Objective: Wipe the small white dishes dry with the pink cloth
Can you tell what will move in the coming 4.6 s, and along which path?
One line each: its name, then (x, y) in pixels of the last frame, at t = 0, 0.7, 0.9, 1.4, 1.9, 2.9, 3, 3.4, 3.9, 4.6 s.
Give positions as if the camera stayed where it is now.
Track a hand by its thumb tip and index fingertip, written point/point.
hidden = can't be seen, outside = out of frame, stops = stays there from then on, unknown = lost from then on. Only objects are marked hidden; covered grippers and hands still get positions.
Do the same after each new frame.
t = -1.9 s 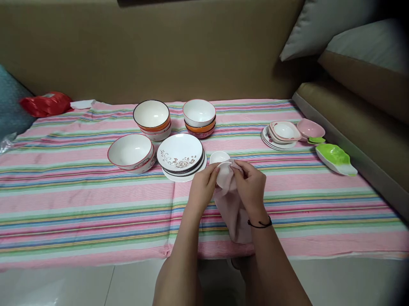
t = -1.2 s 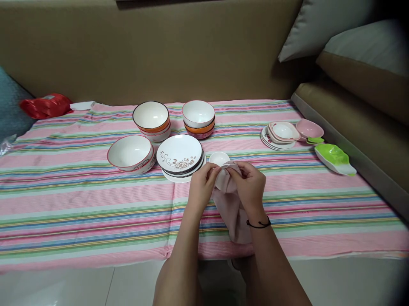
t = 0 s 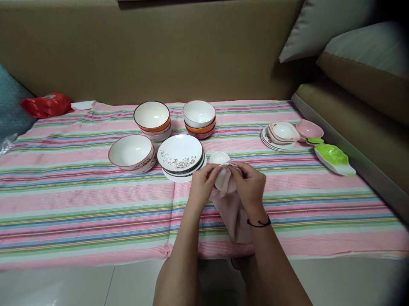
left hand: (222, 167)/(224, 169) (220, 168)/(223, 167) (219, 167)/(219, 167) (225, 172)/(224, 168) (223, 170)/(226, 167) (225, 173)/(224, 156) (225, 173)/(225, 157) (225, 174)/(229, 163) (218, 167)/(215, 169) (224, 171)/(215, 176)
right hand: (231, 166)/(230, 163) (233, 167)/(229, 161) (230, 169)/(228, 161) (240, 166)/(234, 158) (234, 166)/(230, 162) (231, 169)/(231, 160) (230, 169)/(231, 161) (231, 171)/(230, 161) (228, 169)/(227, 158) (228, 170)/(226, 169)

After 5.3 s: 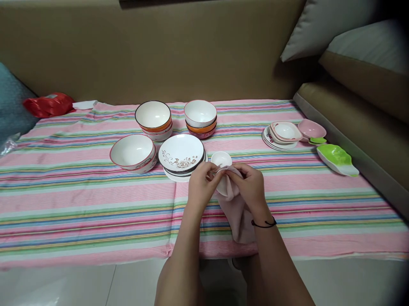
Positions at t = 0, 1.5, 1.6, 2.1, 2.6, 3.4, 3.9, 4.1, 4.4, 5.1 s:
small white dish: (227, 183) (224, 186) (224, 186) (225, 188) (224, 188) (223, 192) (224, 193) (224, 193) (227, 192) (228, 182)
left hand: (224, 171)/(219, 173) (225, 172)/(227, 172) (225, 172)/(226, 173) (223, 174)/(226, 174) (225, 171)/(223, 174) (224, 172)/(222, 179) (223, 174)/(220, 176) (223, 173)/(221, 173) (222, 174)/(226, 175) (221, 167)/(229, 173)
right hand: (228, 170)/(227, 169) (223, 175)/(223, 175) (223, 175)/(223, 175) (225, 176)/(222, 176) (223, 176)/(221, 177) (221, 181)/(222, 179) (221, 183)/(224, 171) (220, 183)/(224, 172) (223, 179)/(228, 169) (231, 171)/(227, 166)

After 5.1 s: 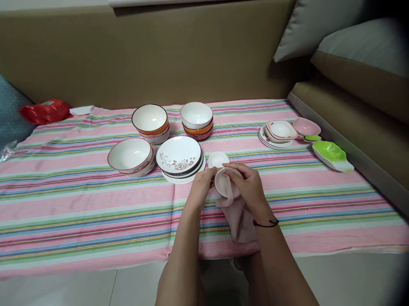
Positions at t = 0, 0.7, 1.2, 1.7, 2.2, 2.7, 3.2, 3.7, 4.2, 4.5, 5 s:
small white dish: (226, 183) (228, 177) (226, 176) (223, 174) (225, 184) (221, 176) (223, 181) (222, 178) (221, 179) (221, 176) (214, 174)
pink cloth: (236, 211) (237, 209) (237, 207) (234, 205) (236, 211) (234, 208) (234, 208) (234, 207) (234, 206) (235, 203) (234, 202)
left hand: (218, 168)/(226, 174) (210, 164)/(210, 161) (222, 170)/(214, 166) (218, 169)/(217, 174) (220, 172)/(223, 174) (214, 168)/(214, 171) (219, 169)/(220, 173) (217, 169)/(218, 174) (213, 167)/(216, 174) (217, 167)/(220, 170) (213, 168)/(211, 169)
right hand: (228, 171)/(224, 167) (233, 166)/(229, 165) (233, 164)/(228, 161) (232, 166)/(228, 160) (226, 171)/(223, 169) (227, 168)/(225, 169) (226, 171)/(224, 164) (227, 169)/(226, 166) (223, 173)/(221, 165) stops

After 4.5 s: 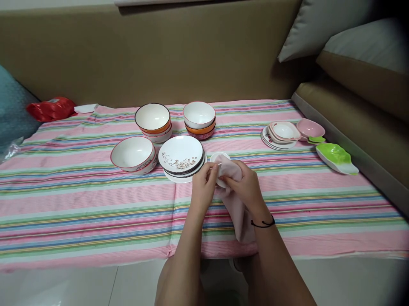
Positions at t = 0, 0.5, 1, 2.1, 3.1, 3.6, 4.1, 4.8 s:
small white dish: (222, 176) (216, 174) (228, 176) (226, 170) (233, 169) stops
left hand: (219, 167)/(221, 170) (215, 168)/(213, 169) (222, 169)/(227, 172) (218, 166)/(220, 161) (224, 170)/(228, 165) (226, 172)/(228, 165) (225, 172)/(226, 164) (223, 168)/(227, 166)
right hand: (222, 175)/(225, 165) (223, 172)/(222, 160) (225, 170)/(232, 173) (232, 168)/(231, 160) (229, 167)/(232, 165) (235, 165)/(235, 166) (225, 172)/(230, 163) (224, 171)/(229, 165)

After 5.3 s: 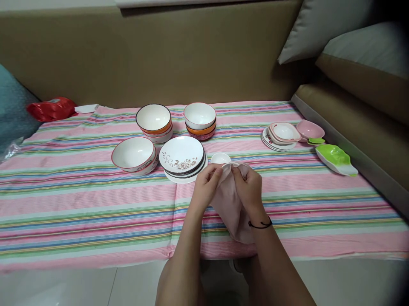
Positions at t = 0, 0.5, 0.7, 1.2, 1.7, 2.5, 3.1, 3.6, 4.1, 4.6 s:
left hand: (223, 168)/(227, 170) (225, 169)/(229, 173) (223, 168)/(229, 173) (224, 166)/(229, 169) (222, 166)/(225, 169) (222, 167)/(225, 171) (218, 166)/(222, 163) (225, 170)/(227, 172) (220, 168)/(224, 169) (224, 169)/(222, 163)
right hand: (234, 166)/(236, 178) (221, 178)/(224, 172) (220, 176)/(224, 172) (232, 167)/(230, 176) (237, 168)/(233, 162) (230, 171)/(231, 170) (239, 166)/(236, 161) (235, 167)/(238, 159) (232, 169)/(233, 165) (238, 166)/(235, 171)

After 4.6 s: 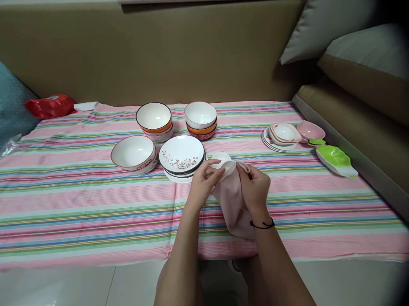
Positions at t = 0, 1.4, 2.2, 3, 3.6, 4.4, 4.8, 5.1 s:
left hand: (225, 169)/(223, 164) (223, 169)/(223, 166) (219, 166)/(224, 171) (221, 167)/(219, 169) (218, 165)/(220, 169) (219, 166)/(220, 168) (226, 179)/(227, 170) (220, 175)/(220, 166)
right hand: (239, 166)/(235, 171) (239, 167)/(235, 164) (232, 168)/(232, 168) (237, 167)/(235, 162) (234, 168)/(235, 167) (229, 171)/(229, 162) (228, 171)/(236, 165) (230, 169)/(231, 165)

